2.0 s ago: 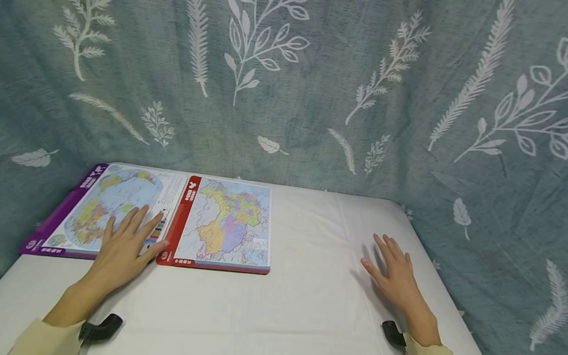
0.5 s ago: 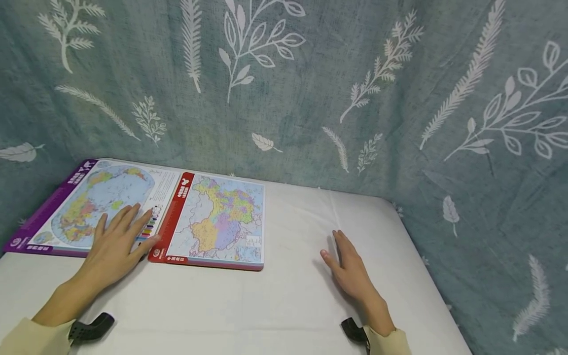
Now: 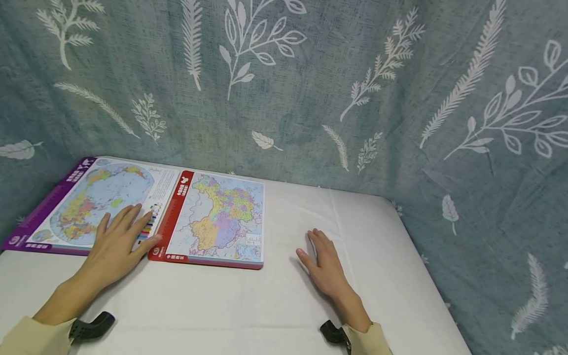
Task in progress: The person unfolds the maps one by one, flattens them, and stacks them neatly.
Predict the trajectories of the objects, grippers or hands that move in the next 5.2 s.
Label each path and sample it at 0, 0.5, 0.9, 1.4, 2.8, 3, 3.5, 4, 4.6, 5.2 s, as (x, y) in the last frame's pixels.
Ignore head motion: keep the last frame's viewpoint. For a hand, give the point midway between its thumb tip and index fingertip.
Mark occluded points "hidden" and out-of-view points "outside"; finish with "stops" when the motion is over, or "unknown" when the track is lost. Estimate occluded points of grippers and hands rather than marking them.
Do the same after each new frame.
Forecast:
red-bordered folding China map: (213, 220) (213, 220) (213, 220) (213, 220) (215, 218) (215, 218) (215, 215) (220, 211) (227, 210) (235, 213)
left hand: (168, 224) (172, 228) (176, 232) (178, 232) (177, 232) (177, 231) stops
right hand: (310, 239) (289, 240) (276, 241) (266, 238) (265, 239) (266, 239) (267, 236) (275, 236) (290, 236) (304, 235)

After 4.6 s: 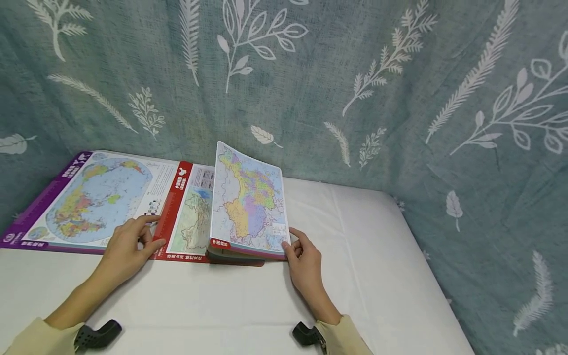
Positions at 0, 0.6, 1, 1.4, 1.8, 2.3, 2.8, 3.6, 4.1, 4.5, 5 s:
red-bordered folding China map: (229, 207) (237, 210) (244, 208) (251, 207) (258, 208) (265, 209) (268, 210) (273, 211) (275, 213) (276, 213) (279, 214)
right hand: (293, 233) (307, 232) (316, 233) (324, 233) (335, 235) (346, 236) (356, 238) (370, 239) (376, 239) (379, 240) (390, 242)

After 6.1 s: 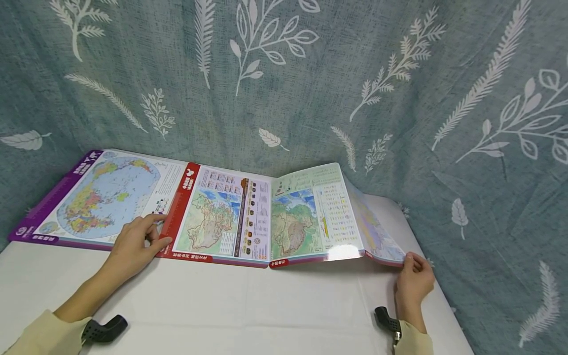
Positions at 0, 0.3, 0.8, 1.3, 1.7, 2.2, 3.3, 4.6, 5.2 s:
left hand: (180, 227) (180, 227) (180, 227) (178, 223) (171, 220) (157, 217) (137, 209) (108, 203) (92, 208)
right hand: (414, 251) (417, 254) (428, 260) (424, 259) (413, 253) (380, 241) (317, 229) (260, 224) (234, 227)

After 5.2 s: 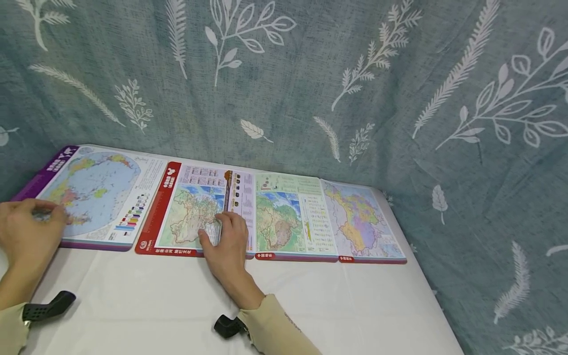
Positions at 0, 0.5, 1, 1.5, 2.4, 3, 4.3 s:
purple-bordered folding world map: (83, 197) (83, 197) (83, 197) (83, 197) (82, 195) (92, 196) (134, 200)
left hand: (67, 207) (49, 207) (27, 207) (27, 211) (29, 211) (43, 211) (79, 209)
right hand: (218, 221) (198, 226) (181, 231) (155, 235) (142, 240) (148, 231) (191, 229)

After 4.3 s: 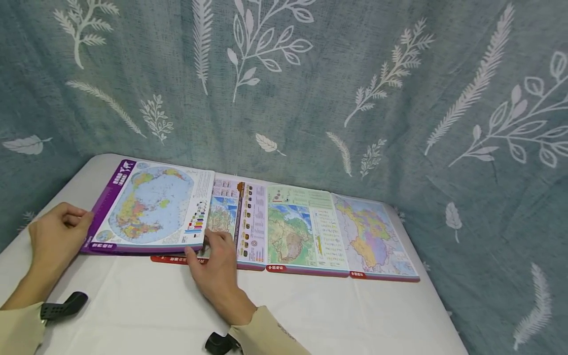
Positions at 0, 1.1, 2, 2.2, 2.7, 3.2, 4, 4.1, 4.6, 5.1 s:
purple-bordered folding world map: (153, 207) (182, 212) (200, 216) (205, 216) (212, 217) (216, 220) (216, 219) (217, 219) (230, 213) (238, 212)
left hand: (101, 214) (137, 222) (156, 225) (164, 226) (173, 229) (177, 233) stops
right hand: (205, 236) (237, 241) (256, 248) (260, 249) (267, 251) (271, 251) (272, 247) (273, 248) (290, 248) (299, 249)

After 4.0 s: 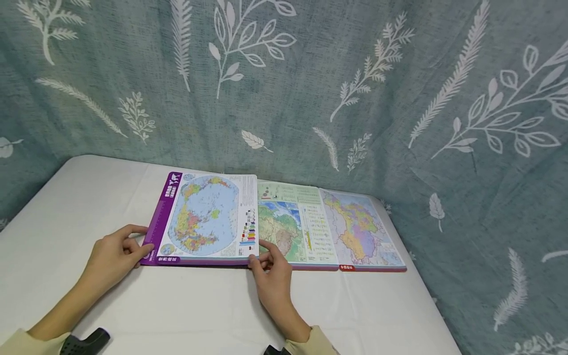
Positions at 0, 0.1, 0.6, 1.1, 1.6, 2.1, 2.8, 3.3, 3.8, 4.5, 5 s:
purple-bordered folding world map: (203, 219) (204, 219) (217, 212) (225, 211) (233, 212) (248, 211) (255, 211) (260, 213) (264, 214) (269, 216) (273, 218)
right hand: (261, 245) (262, 246) (279, 245) (289, 245) (301, 245) (317, 245) (326, 246) (335, 247) (346, 247) (362, 249) (379, 252)

